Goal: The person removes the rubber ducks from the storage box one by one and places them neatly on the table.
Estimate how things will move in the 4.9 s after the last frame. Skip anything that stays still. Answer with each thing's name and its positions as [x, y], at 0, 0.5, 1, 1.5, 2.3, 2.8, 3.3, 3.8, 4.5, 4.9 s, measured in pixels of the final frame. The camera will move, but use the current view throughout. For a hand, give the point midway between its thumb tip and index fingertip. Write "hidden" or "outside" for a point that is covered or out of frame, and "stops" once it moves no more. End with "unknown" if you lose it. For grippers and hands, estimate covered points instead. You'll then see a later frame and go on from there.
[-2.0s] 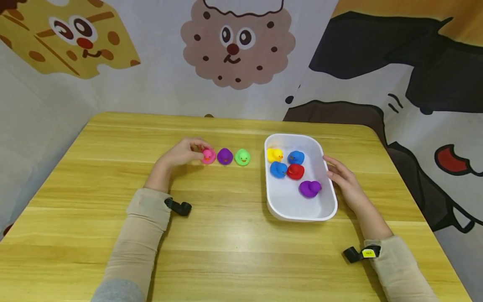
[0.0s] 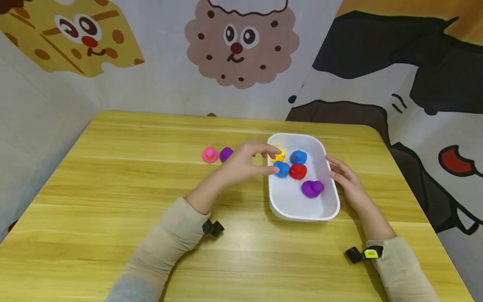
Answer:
purple rubber duck: [312, 189] [312, 189] [312, 189] [312, 189] [314, 187] [314, 187] [315, 191] [314, 193] [320, 189] [320, 180]
left hand: [281, 163] [302, 175] [315, 180] [322, 181] [322, 186] [323, 188] [324, 192] [323, 193] [331, 187] [331, 180]

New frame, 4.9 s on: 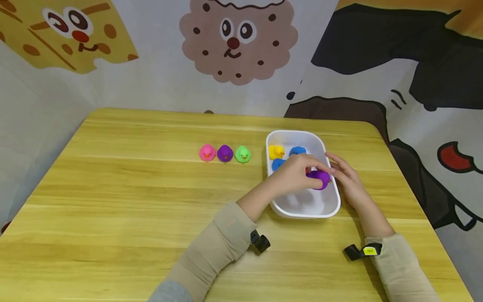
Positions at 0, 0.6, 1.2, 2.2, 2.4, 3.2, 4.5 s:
purple rubber duck: [318, 179] [310, 171] [293, 165] [247, 157] [238, 155] [208, 145] [190, 145]
left hand: [330, 178] [320, 171] [300, 164] [251, 157] [241, 155] [209, 143] [192, 141]

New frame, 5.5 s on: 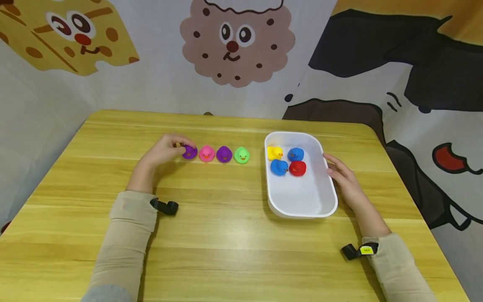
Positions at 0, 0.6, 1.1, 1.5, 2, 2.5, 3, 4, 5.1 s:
left hand: [191, 148] [192, 149] [190, 144] [195, 137] [214, 133] [239, 141] [263, 153] [295, 167] [301, 167]

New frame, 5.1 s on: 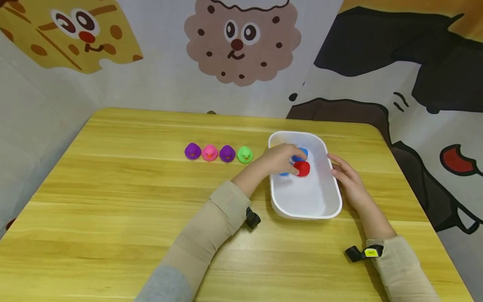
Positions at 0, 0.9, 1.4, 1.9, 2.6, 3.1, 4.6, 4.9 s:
red rubber duck: [302, 169] [302, 169] [301, 169] [303, 165] [307, 161] [295, 151] [227, 141] [214, 139]
left hand: [305, 167] [305, 169] [305, 169] [309, 167] [312, 161] [299, 151] [227, 140] [214, 140]

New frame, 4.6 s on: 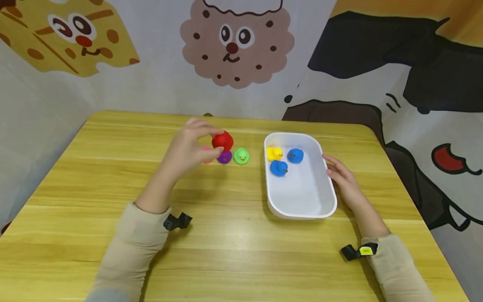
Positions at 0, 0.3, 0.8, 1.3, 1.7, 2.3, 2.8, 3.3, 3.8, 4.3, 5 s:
red rubber duck: [223, 142] [210, 141] [191, 143] [177, 143] [173, 143] [171, 147] [171, 150] stops
left hand: [223, 141] [210, 141] [190, 141] [175, 141] [171, 142] [169, 145] [169, 149] [168, 150] [168, 152] [170, 148] [194, 143]

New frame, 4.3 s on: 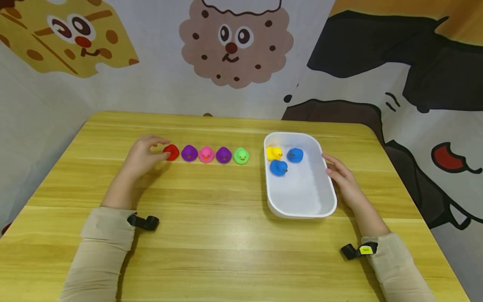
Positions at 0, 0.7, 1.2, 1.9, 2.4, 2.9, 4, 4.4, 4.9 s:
blue rubber duck: [278, 168] [278, 168] [278, 168] [278, 168] [278, 168] [278, 168] [283, 166] [284, 165] [283, 159]
left hand: [169, 148] [193, 143] [230, 154] [267, 161] [282, 163] [287, 163] [289, 167] [290, 167] [291, 161]

